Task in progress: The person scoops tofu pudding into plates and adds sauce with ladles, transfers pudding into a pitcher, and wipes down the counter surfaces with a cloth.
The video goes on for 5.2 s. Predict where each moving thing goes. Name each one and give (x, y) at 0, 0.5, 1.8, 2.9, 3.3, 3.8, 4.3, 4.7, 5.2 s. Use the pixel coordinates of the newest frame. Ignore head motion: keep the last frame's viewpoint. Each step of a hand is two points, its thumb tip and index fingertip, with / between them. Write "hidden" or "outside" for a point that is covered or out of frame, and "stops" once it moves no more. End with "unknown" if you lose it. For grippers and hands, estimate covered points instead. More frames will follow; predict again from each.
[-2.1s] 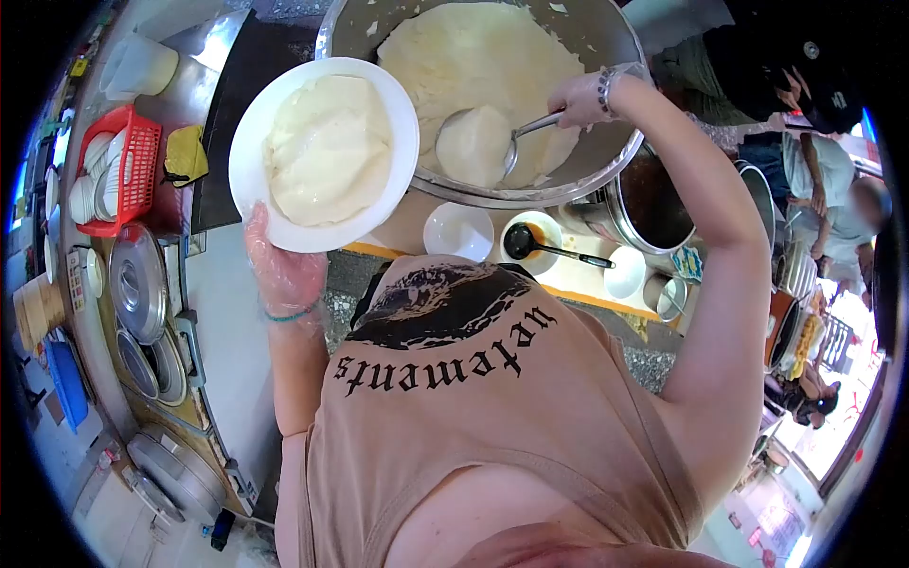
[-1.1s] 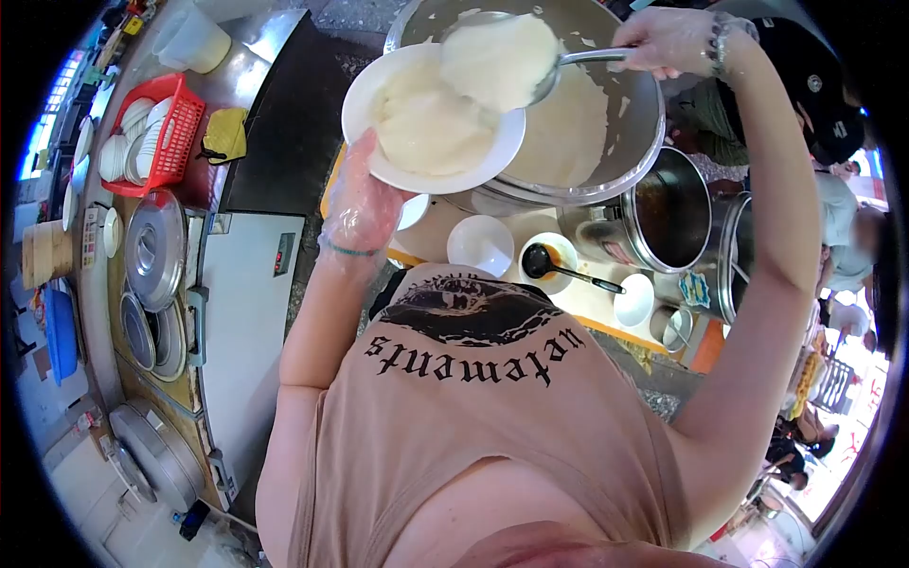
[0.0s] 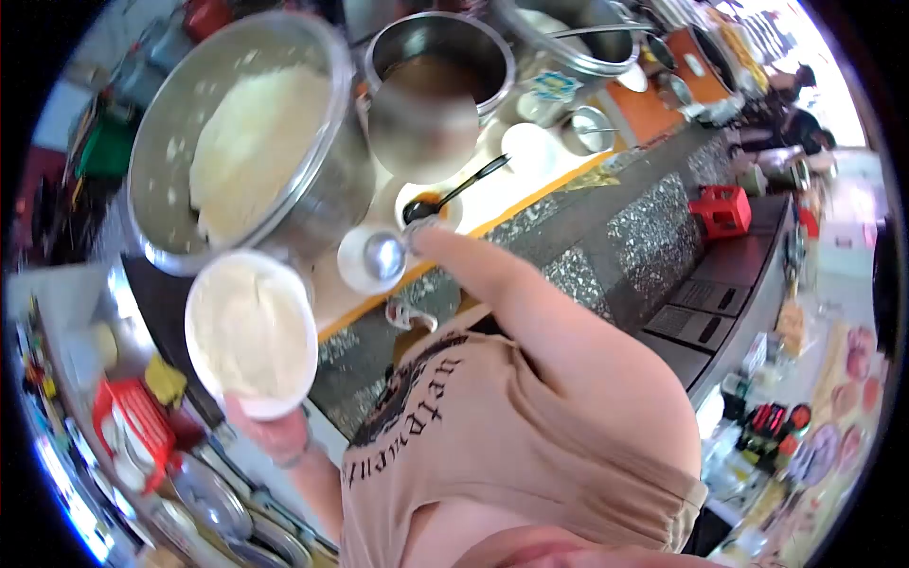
white bowl of tofu pudding: (251, 334) (362, 229) (405, 192) (408, 193) (419, 183) (424, 176) (432, 163) (431, 129) (433, 103)
shallow metal scoop: (382, 256) (357, 262) stops
black ladle: (420, 213) (420, 213) (423, 214) (434, 89) (419, 84) (411, 88) (402, 93) (416, 48) (422, 57)
left hand: (254, 392)/(229, 364) (363, 302)/(333, 263) (376, 249)/(367, 218) (375, 252)/(369, 219) (385, 237)/(379, 208) (390, 225)/(388, 196) (397, 202)/(397, 182) (396, 159)/(400, 143) (398, 122)/(403, 111)
right hand: (423, 245)/(415, 244) (594, 134)/(598, 119) (512, 149)/(508, 140) (583, 78)/(589, 82) (488, 58)/(486, 56) (475, 96)/(472, 89) (503, 79)/(525, 84) (538, 44)/(542, 53) (585, 69)/(586, 69)

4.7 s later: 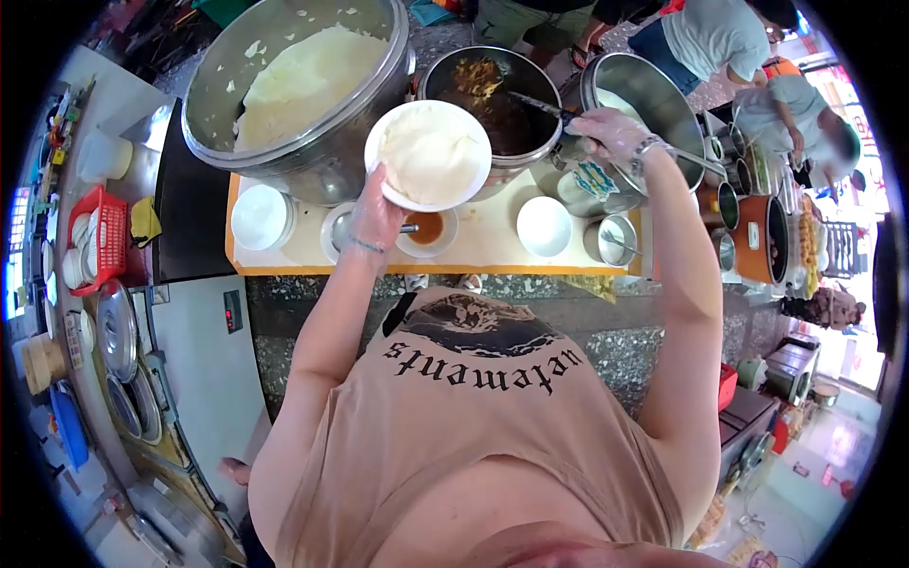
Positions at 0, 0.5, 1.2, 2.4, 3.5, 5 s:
white bowl of tofu pudding: (428, 155) (446, 133) (437, 143) (431, 147) (434, 141) (439, 192)
black ladle: (479, 78) (468, 89) (521, 76) (475, 90) (465, 86) (494, 206)
left hand: (379, 164)/(399, 153) (401, 134)/(420, 127) (387, 142)/(409, 133) (384, 150)/(401, 144) (392, 139)/(412, 132) (376, 199)/(396, 187)
right hand: (573, 126)/(575, 137) (592, 168)/(598, 170) (596, 178)/(593, 184) (545, 142)/(547, 153) (587, 197)/(586, 173) (525, 193)/(521, 202)

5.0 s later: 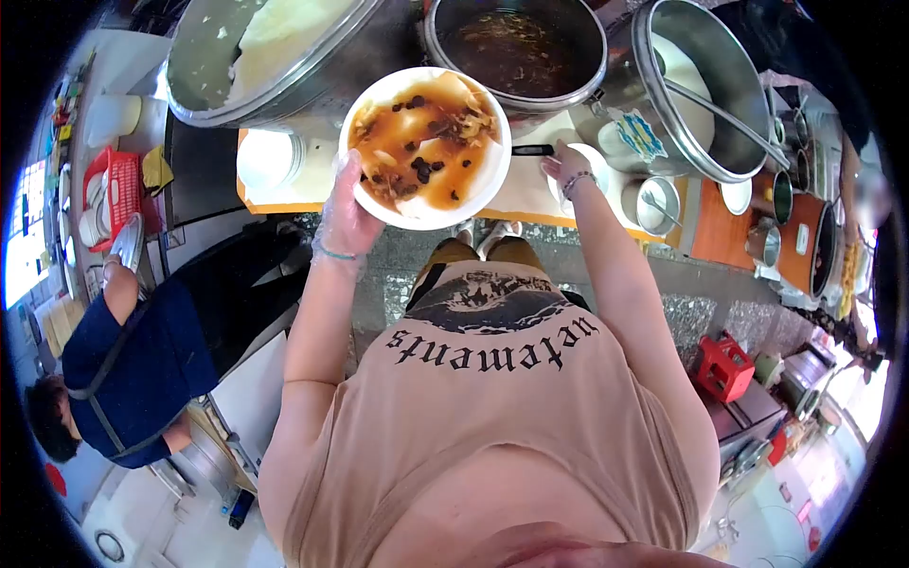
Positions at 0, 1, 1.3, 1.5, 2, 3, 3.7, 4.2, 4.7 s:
white bowl of tofu pudding: (425, 148) (711, 247) (751, 236) (759, 210) (758, 147) (748, 132) stops
black ladle: (523, 149) (428, 166) stops
left hand: (351, 155)/(383, 135) (724, 239)/(722, 236) (773, 224)/(766, 225) (777, 203)/(770, 205) (771, 132)/(772, 137) (759, 126)/(736, 119) (794, 235)/(794, 254) (761, 294)/(769, 286) (794, 335)/(802, 326)
right hand: (560, 140)/(554, 148) (779, 278)/(759, 256) (805, 272)/(789, 244) (808, 239)/(792, 217) (796, 163)/(784, 149) (788, 144)/(784, 142) (795, 242)/(794, 228) (786, 295)/(778, 285) (760, 278)/(760, 264)

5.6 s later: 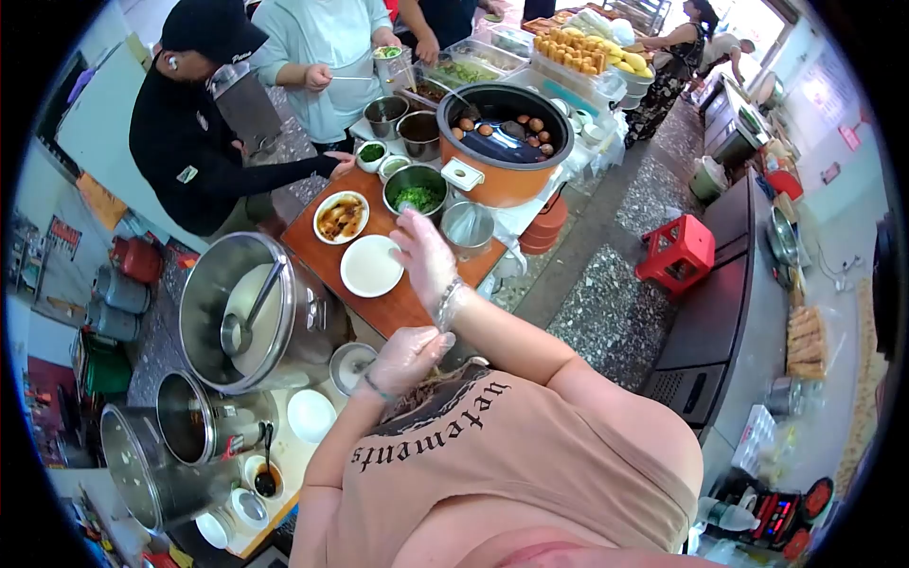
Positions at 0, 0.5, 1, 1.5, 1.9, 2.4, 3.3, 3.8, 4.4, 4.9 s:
long steel ladle: (236, 335) (236, 335) (232, 340) (232, 341) (217, 327) (272, 432) (302, 418) (298, 458) hidden hidden
left hand: (448, 340)/(443, 353) (308, 304)/(324, 270) (333, 414)/(334, 403) (287, 489)/(288, 481) (291, 456)/(294, 448) (336, 461)/(337, 454) (363, 508)/(364, 503) (367, 552)/(365, 545) outside outside
right hand: (421, 218)/(409, 211) (357, 316)/(333, 326) (274, 309)/(256, 292) (266, 325)/(280, 321) (312, 337)/(329, 346) (358, 358)/(345, 355) (348, 331)/(338, 323) (369, 440)/(355, 425) outside outside

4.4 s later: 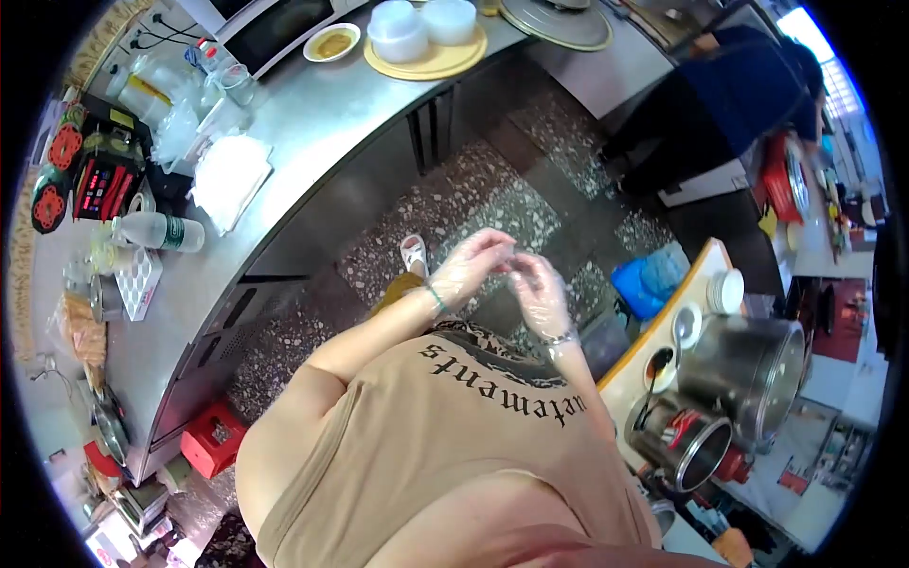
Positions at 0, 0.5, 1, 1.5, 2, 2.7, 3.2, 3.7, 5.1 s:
small steel pot lid: outside outside outside outside outside outside outside (577, 15) (703, 452)
left hand: (507, 249)/(514, 244) (386, 61)/(393, 61) (455, 5)/(457, 9) outside outside outside outside outside/(535, 0) (721, 415)/(715, 412)
right hand: (514, 277)/(516, 257) (471, 66)/(474, 58) (542, 16)/(541, 16) outside/(499, 3) outside/(494, 3) outside/(542, 1) outside (602, 44)/(598, 47) (710, 451)/(710, 452)

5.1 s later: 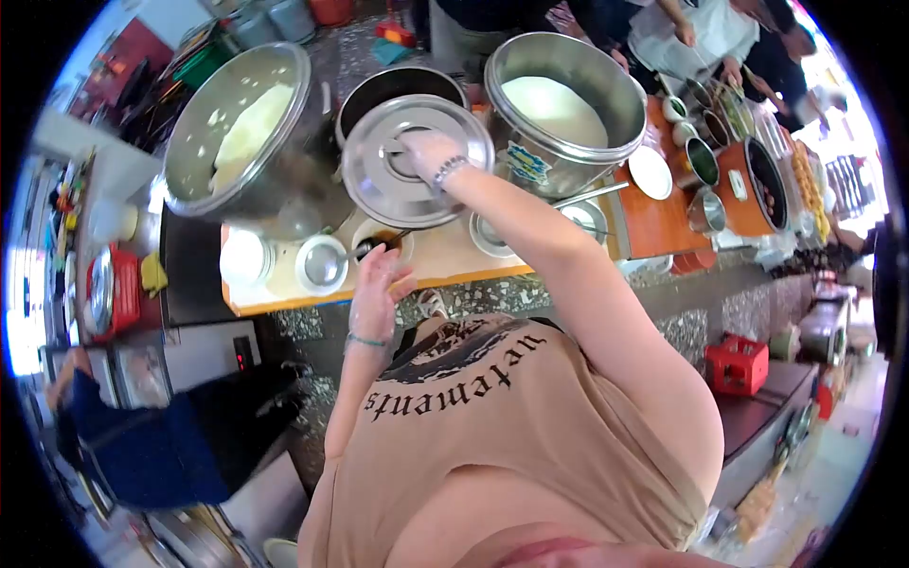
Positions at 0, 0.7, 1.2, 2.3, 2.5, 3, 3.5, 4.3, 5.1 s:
small steel pot lid: (416, 159) (406, 117) (398, 116) (398, 116) (398, 116) (398, 116) (398, 116) (398, 116) hidden
white bowl of soy milk: (650, 172) (650, 172) (650, 172) (685, 165) (690, 164) (704, 143) (700, 123) (729, 271) hidden
left hand: (388, 262)/(385, 249) (395, 203)/(396, 201) (532, 207)/(522, 203) (649, 210)/(638, 207) (659, 218)/(645, 214) (662, 226)/(647, 223) (660, 232)/(645, 231) (583, 404)/(570, 396) outside
right hand: (406, 152)/(404, 144) (387, 109)/(392, 103) (617, 227)/(608, 215) (657, 199)/(647, 195) (657, 201)/(645, 195) (656, 174)/(645, 169) (652, 151)/(642, 148) (600, 272)/(602, 272) (396, 439)/(395, 436)

